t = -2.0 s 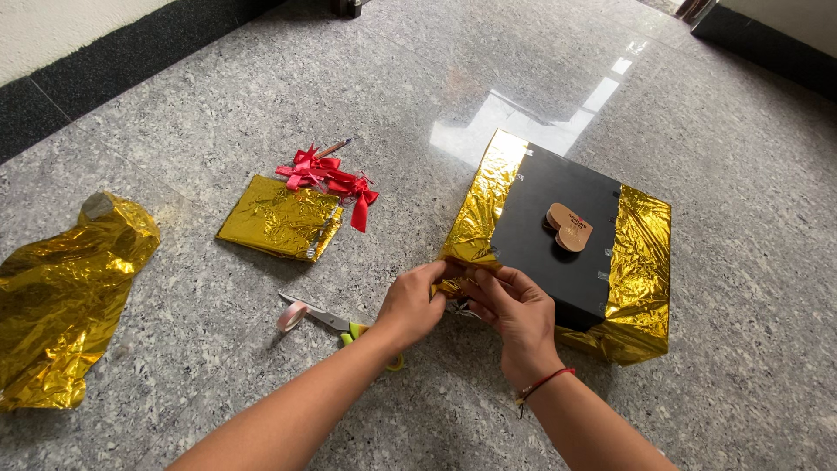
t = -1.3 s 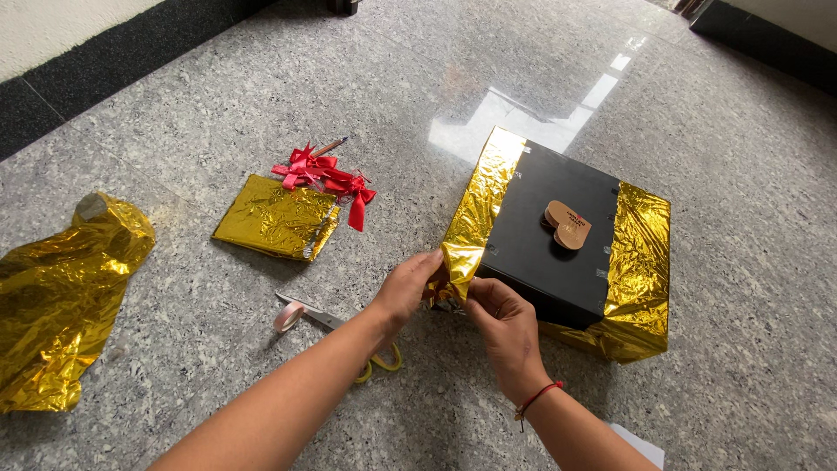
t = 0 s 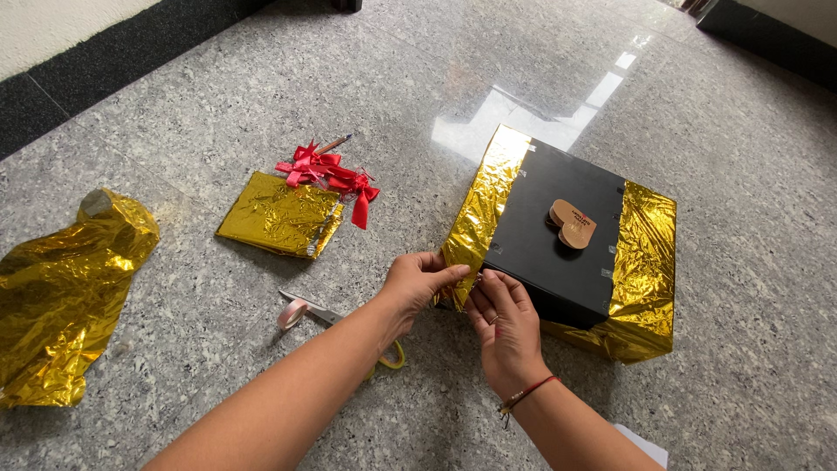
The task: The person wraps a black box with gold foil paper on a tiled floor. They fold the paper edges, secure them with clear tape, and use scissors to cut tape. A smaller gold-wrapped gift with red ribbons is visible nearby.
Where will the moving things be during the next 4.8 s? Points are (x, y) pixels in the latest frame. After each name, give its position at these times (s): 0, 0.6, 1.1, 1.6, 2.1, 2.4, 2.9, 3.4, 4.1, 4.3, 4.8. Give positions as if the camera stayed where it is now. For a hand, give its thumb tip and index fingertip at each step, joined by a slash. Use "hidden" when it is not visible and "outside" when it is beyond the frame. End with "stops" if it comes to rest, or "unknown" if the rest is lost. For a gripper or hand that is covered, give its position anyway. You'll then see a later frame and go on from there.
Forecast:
left hand: (464, 269)/(459, 269) (465, 274)/(461, 273) (445, 264)/(447, 267) (451, 315)/(423, 255) (433, 289)/(424, 267) (425, 290)/(421, 275) (430, 292)/(436, 288) (415, 302)/(415, 278) (416, 306)/(421, 286) (417, 290)/(435, 284) (434, 284)/(436, 278)
right hand: (492, 275)/(488, 274) (476, 281)/(487, 276) (486, 306)/(485, 279) (475, 315)/(456, 286) (494, 300)/(482, 291) (494, 281)/(483, 271) (456, 272)/(432, 264) (439, 267)/(440, 272) (440, 280)/(434, 269) (437, 282)/(432, 272) (437, 298)/(421, 266)

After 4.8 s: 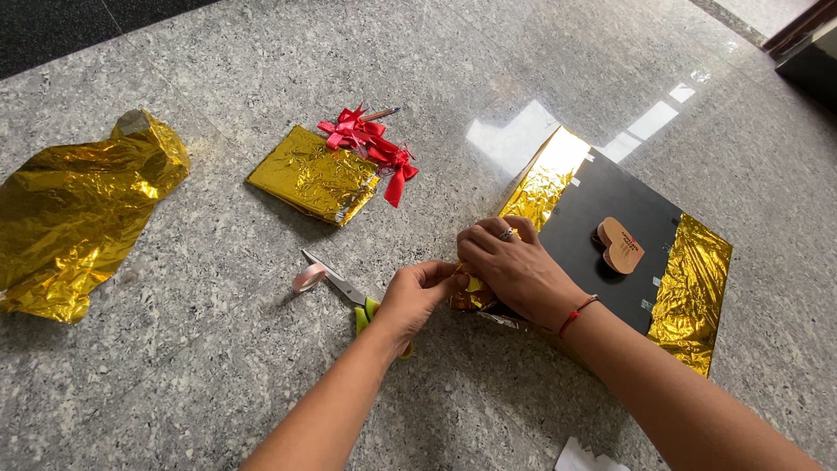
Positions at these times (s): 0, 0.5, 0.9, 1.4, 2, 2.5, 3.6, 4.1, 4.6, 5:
left hand: (465, 277)/(467, 272) (462, 273)/(469, 273) (462, 271)/(472, 267) (463, 264)/(470, 265) (471, 263)/(470, 267) (471, 259)/(468, 268) (454, 297)/(460, 295) (451, 285)/(453, 288) (450, 297)/(459, 285) (460, 293)/(467, 293)
right hand: (467, 292)/(457, 256) (489, 266)/(458, 218) (486, 280)/(478, 221) (481, 284)/(465, 232) (488, 299)/(469, 245) (497, 307)/(472, 252) (505, 298)/(470, 256) (499, 315)/(469, 260) (504, 302)/(469, 260) (506, 297)/(470, 258)

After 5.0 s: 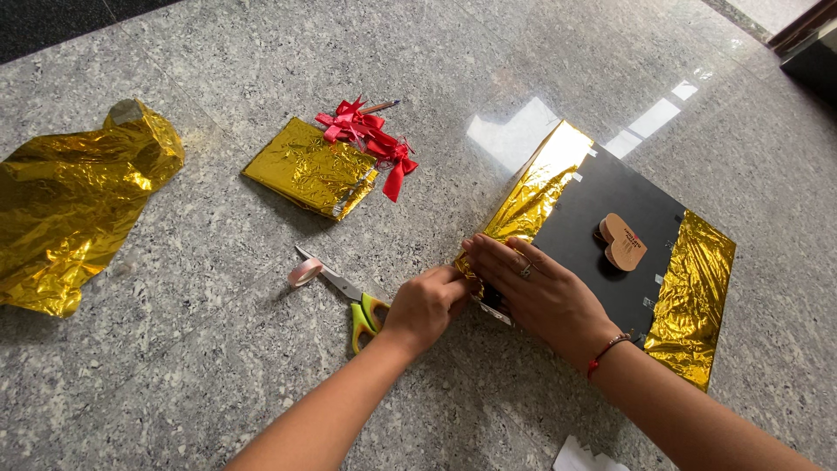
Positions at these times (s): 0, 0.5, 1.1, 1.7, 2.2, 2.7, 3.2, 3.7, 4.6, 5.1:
left hand: (458, 289)/(465, 289) (459, 295)/(485, 277) (456, 277)/(462, 286) (468, 276)/(471, 270) (476, 271)/(471, 258) (475, 263)/(477, 254) (475, 258)/(477, 257) (473, 258)/(476, 253) (470, 246)/(467, 246) (460, 243)/(452, 228)
right hand: (505, 293)/(468, 253) (504, 293)/(467, 253) (500, 298)/(463, 255) (512, 312)/(477, 265) (517, 316)/(473, 272) (529, 310)/(502, 301) (522, 317)/(489, 302) (522, 323)/(490, 305) (537, 312)/(504, 284) (546, 304)/(500, 282)

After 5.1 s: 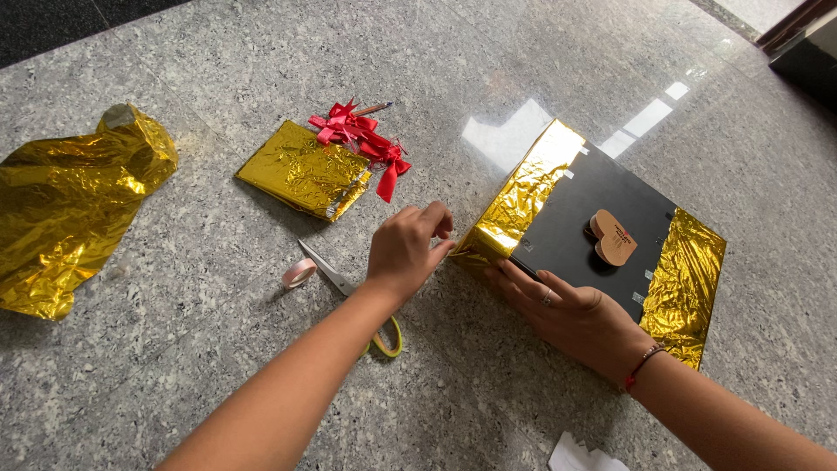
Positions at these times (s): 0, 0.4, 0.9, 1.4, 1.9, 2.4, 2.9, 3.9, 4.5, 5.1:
left hand: (454, 242)/(446, 227) (458, 260)/(460, 244) (471, 262)/(478, 249) (470, 265)/(468, 263) (458, 260)/(467, 268) (456, 262)/(475, 276) (458, 277)/(465, 288) (444, 278)/(440, 282) (446, 276)/(436, 278) (450, 277)/(437, 279)
right hand: (540, 302)/(494, 280) (533, 302)/(494, 276) (536, 303)/(496, 281) (536, 304)/(521, 285) (527, 319)/(510, 295) (523, 331)/(498, 302) (520, 331)/(496, 305) (515, 323)/(489, 299) (501, 327)/(473, 293) (505, 326)/(476, 285)

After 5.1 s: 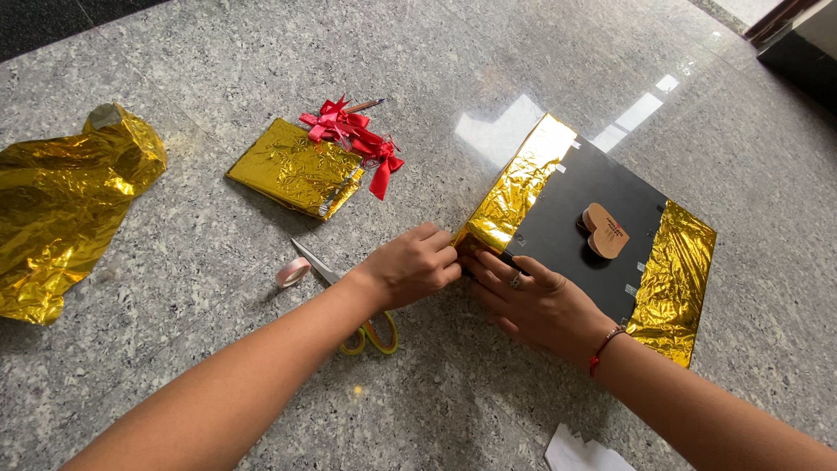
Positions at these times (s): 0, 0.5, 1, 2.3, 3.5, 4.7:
left hand: (444, 268)/(431, 271) (438, 259)/(432, 268) (450, 253)/(454, 249) (447, 242)/(443, 246) (430, 269)/(448, 255) (450, 243)/(445, 235)

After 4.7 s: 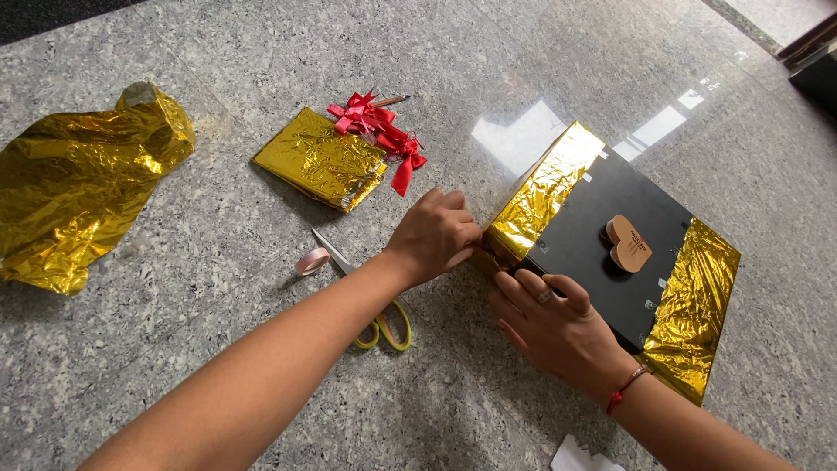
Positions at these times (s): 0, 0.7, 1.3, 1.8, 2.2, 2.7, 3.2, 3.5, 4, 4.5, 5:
left hand: (473, 251)/(469, 242) (472, 249)/(465, 238) (473, 244)/(471, 234) (473, 243)/(467, 236) (473, 237)/(470, 223) (473, 240)/(469, 225) (473, 239)/(468, 224) (474, 239)/(466, 224) (473, 236)/(478, 215) (476, 243)/(477, 228) (480, 242)/(480, 228)
right hand: (505, 320)/(494, 293) (523, 295)/(493, 251) (522, 295)/(500, 253) (523, 301)/(502, 266) (525, 334)/(539, 303) (536, 314)/(545, 322) (543, 313)/(552, 315) (509, 309)/(532, 304) (517, 291)/(526, 289) (509, 288)/(520, 282) (506, 278)/(513, 276)

